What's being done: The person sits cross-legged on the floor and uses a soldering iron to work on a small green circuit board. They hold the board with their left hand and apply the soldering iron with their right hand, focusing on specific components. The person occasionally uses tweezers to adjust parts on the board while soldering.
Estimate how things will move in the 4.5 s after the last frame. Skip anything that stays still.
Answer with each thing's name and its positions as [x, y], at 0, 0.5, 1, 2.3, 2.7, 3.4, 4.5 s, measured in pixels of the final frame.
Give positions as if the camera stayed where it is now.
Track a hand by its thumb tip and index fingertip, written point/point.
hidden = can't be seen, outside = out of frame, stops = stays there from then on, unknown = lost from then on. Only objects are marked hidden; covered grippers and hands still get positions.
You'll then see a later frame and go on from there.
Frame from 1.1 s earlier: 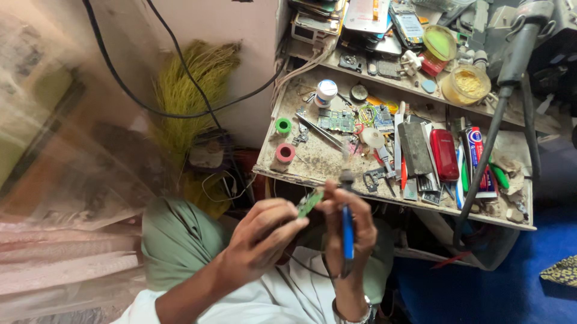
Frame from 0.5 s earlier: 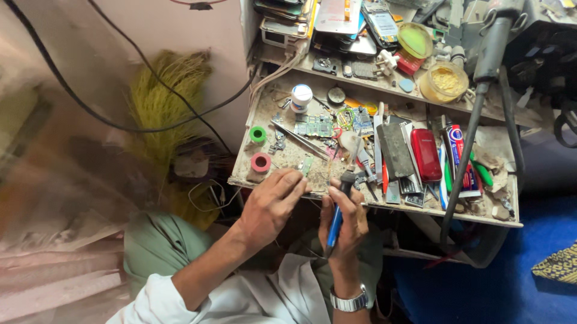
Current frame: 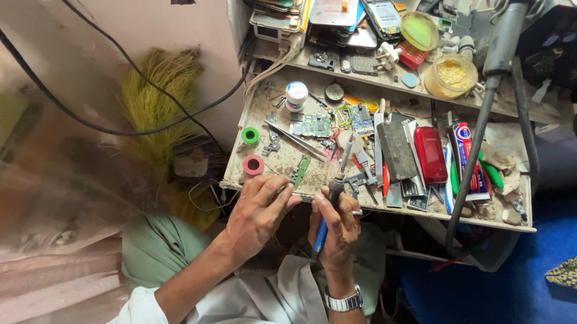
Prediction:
blue-handled soldering iron: [331, 203] [330, 203] [330, 201] [335, 198] [338, 200] [335, 190] [329, 175]
left hand: [295, 203]/[291, 186] [298, 200]/[294, 184] [299, 199]/[295, 182] [278, 184]/[279, 169] [105, 279]/[57, 281] [91, 283]/[63, 282] [221, 241]/[216, 218]
right hand: [315, 200]/[319, 195] [316, 201]/[317, 196] [315, 200]/[316, 195] [322, 196]/[322, 188] [325, 198]/[326, 188] [309, 190]/[324, 182] [309, 176]/[321, 160]

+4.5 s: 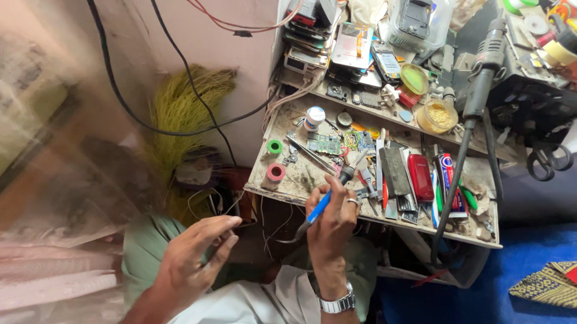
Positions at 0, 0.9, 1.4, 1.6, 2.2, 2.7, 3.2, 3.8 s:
small green circuit board: [308, 181] [299, 194] [298, 193] [296, 197] [296, 203] [281, 206] [249, 191] [250, 189]
blue-handled soldering iron: [334, 189] [336, 212] [331, 211] [331, 210] [330, 216] [308, 225] [318, 224] [329, 228]
left hand: [236, 241]/[235, 218] [284, 212]/[285, 197] [282, 215]/[284, 201] [283, 213]/[283, 200] [279, 194]/[283, 190] [274, 207]/[273, 192] [248, 188]/[251, 174] [247, 185]/[250, 179]
right hand: [316, 190]/[329, 176] [314, 207]/[325, 208] [309, 207]/[319, 208] [309, 207]/[318, 206] [301, 213]/[319, 208] [277, 220]/[295, 218] [282, 220]/[305, 218] [311, 234]/[322, 217]

